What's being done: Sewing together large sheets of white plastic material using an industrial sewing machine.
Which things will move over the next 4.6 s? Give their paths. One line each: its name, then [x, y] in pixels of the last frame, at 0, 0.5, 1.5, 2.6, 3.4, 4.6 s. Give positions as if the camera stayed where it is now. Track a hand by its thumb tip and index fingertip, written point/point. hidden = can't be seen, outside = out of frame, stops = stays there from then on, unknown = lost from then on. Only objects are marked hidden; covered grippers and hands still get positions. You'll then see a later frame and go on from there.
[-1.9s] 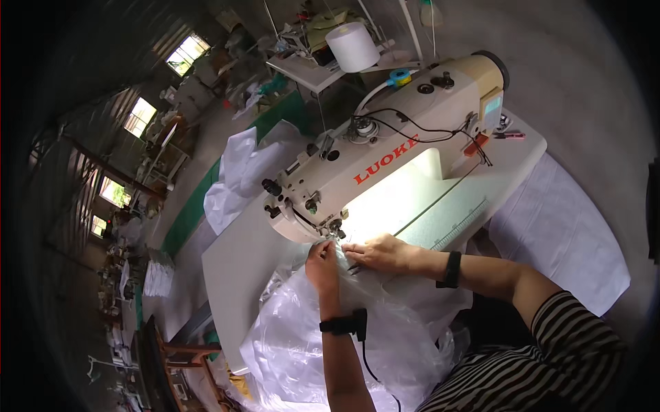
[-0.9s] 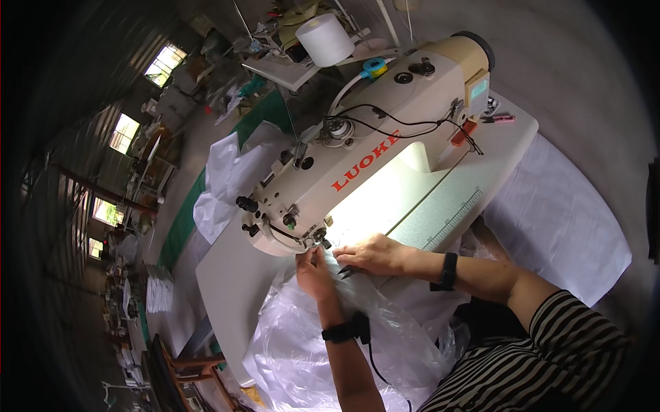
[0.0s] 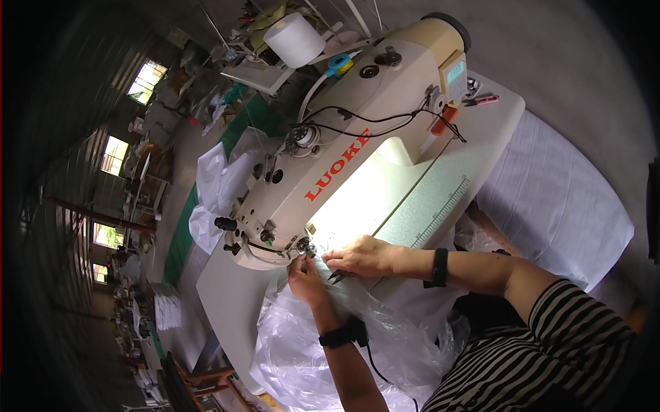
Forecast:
black thread snips: [337, 276] [344, 229] [331, 208] [330, 210] hidden [342, 200]
right hand: [341, 268]/[339, 265] [356, 234]/[354, 225] [331, 212]/[340, 213] [332, 217]/[337, 210] [327, 229]/[324, 221] [318, 237]/[318, 233]

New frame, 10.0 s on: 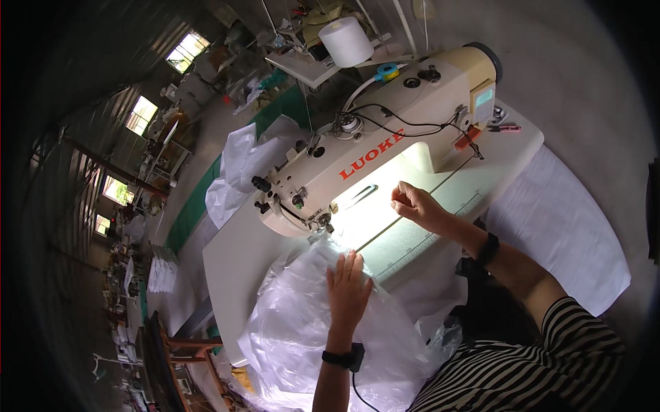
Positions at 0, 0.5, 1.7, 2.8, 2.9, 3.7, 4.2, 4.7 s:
large white translucent plastic sheeting: [325, 330] [325, 332] [323, 327] [325, 328] [324, 327] [324, 326] [315, 327] [320, 316]
left hand: [370, 280]/[359, 258] [361, 281]/[354, 258] [361, 280]/[356, 258] [370, 307]/[357, 297] [369, 307]/[361, 302] [369, 298]/[368, 289] [364, 297]/[357, 278] [311, 279]/[295, 260]
right hand: [393, 205]/[396, 204] [379, 229]/[382, 223] [364, 273]/[363, 258] [410, 320]/[400, 301] [412, 319]/[404, 307] [405, 301]/[398, 279] [410, 304]/[393, 285] [371, 287]/[359, 269]

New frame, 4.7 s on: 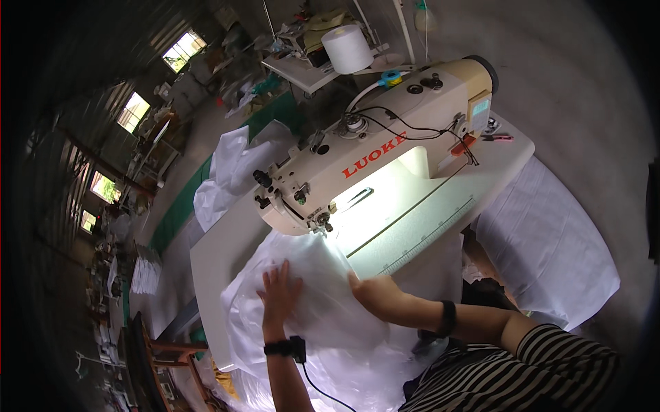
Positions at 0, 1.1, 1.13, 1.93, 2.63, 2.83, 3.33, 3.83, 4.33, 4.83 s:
large white translucent plastic sheeting: [311, 319] [320, 322] [319, 323] [314, 325] [314, 320] [313, 324] [312, 325] [311, 327] [306, 314] [297, 308]
left hand: [302, 282]/[285, 263] [281, 352]/[255, 340] [292, 361]/[259, 351] [297, 396]/[273, 387] [294, 380]/[286, 378] [282, 391]/[263, 390] [401, 321]/[389, 310] [401, 340]/[400, 330] [277, 306]/[262, 292] [259, 292]/[244, 277]
right hand: [363, 290]/[351, 272] [416, 326]/[407, 320] [412, 336]/[400, 327] [395, 343]/[393, 332] [404, 324]/[404, 315] [404, 326]/[403, 313] [406, 317]/[401, 306] [402, 301]/[389, 281] [370, 297]/[358, 278] [368, 290]/[362, 271]

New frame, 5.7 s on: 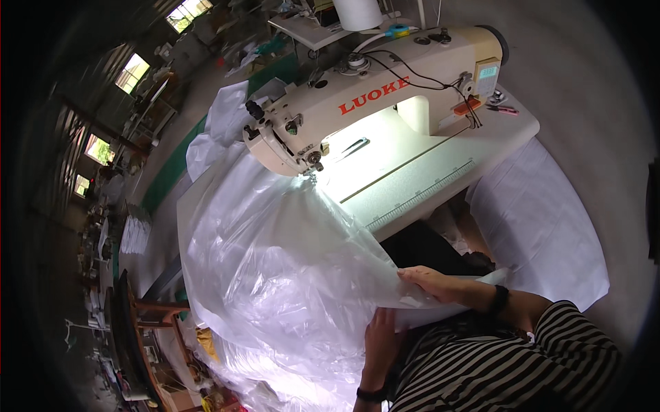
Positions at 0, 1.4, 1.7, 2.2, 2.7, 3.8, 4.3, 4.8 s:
large white translucent plastic sheeting: [287, 276] [283, 287] [285, 291] [287, 283] [280, 268] [291, 273] stops
left hand: [405, 325]/[396, 306] [299, 339]/[294, 333] [372, 327]/[369, 330] [359, 306]/[347, 296] [273, 255]/[260, 237] [237, 275]/[228, 266] [315, 321]/[280, 313] [278, 342]/[276, 347]
right hand: [397, 283]/[389, 287] [400, 295]/[392, 285] [398, 293]/[390, 286] [402, 285]/[388, 259] [354, 253]/[350, 237] [423, 298]/[419, 286] [400, 289]/[393, 273] [427, 302]/[425, 283]

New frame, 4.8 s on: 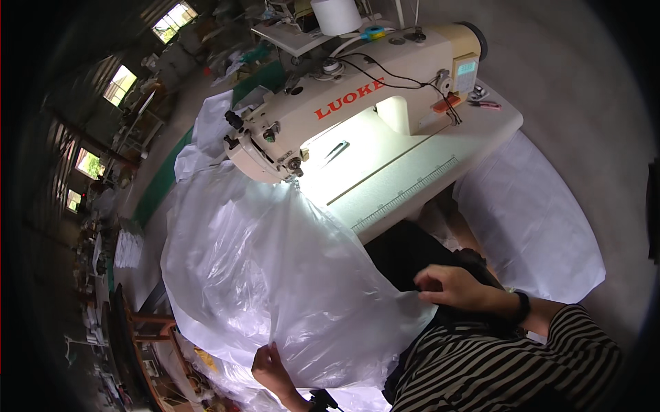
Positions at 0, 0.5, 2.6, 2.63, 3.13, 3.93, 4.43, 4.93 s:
large white translucent plastic sheeting: [278, 276] [279, 279] [259, 271] [258, 271] [249, 261] [244, 266] stops
left hand: [272, 345]/[271, 349] [248, 351]/[236, 345] [210, 294]/[208, 299] [207, 290]/[205, 294] [217, 261]/[206, 249] [359, 288]/[360, 282] [263, 260]/[250, 245] [323, 257]/[316, 241]
right hand: [419, 300]/[417, 280] [403, 273]/[400, 261] [347, 255]/[337, 233] [343, 251]/[336, 231] [338, 230]/[332, 214] [346, 241]/[337, 219] [334, 231]/[316, 209] [331, 226]/[329, 217]

